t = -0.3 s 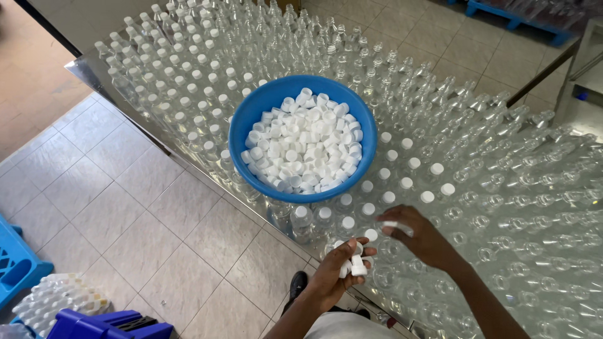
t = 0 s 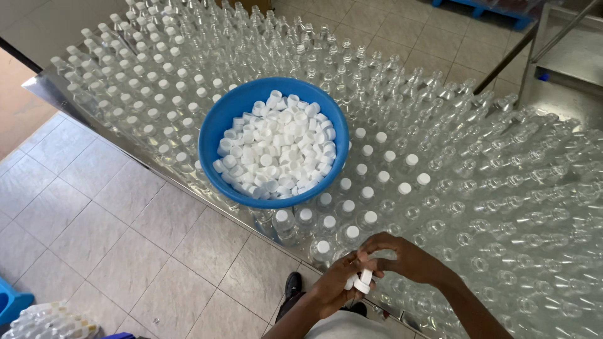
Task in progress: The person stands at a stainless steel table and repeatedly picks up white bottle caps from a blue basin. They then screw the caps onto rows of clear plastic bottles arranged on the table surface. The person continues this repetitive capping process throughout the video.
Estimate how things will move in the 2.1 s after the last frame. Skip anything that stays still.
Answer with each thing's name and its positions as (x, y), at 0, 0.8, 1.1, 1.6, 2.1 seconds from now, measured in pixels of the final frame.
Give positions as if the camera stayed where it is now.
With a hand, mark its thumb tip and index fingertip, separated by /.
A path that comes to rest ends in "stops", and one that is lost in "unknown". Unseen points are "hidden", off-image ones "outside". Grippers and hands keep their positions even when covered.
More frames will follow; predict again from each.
handful of white bottle caps: (360, 281) (333, 270) (334, 268) (345, 278) (366, 294)
white bottle cap: hidden (340, 257) (340, 255) (350, 258) (383, 274)
left hand: (366, 254)/(376, 254) (335, 248)/(347, 245) (334, 245)/(346, 244) (339, 245)/(357, 249) (368, 261)/(384, 267)
right hand: (367, 262)/(360, 258) (386, 204)/(383, 202) (384, 204)/(383, 204) (383, 201)/(377, 196) (383, 281)/(377, 268)

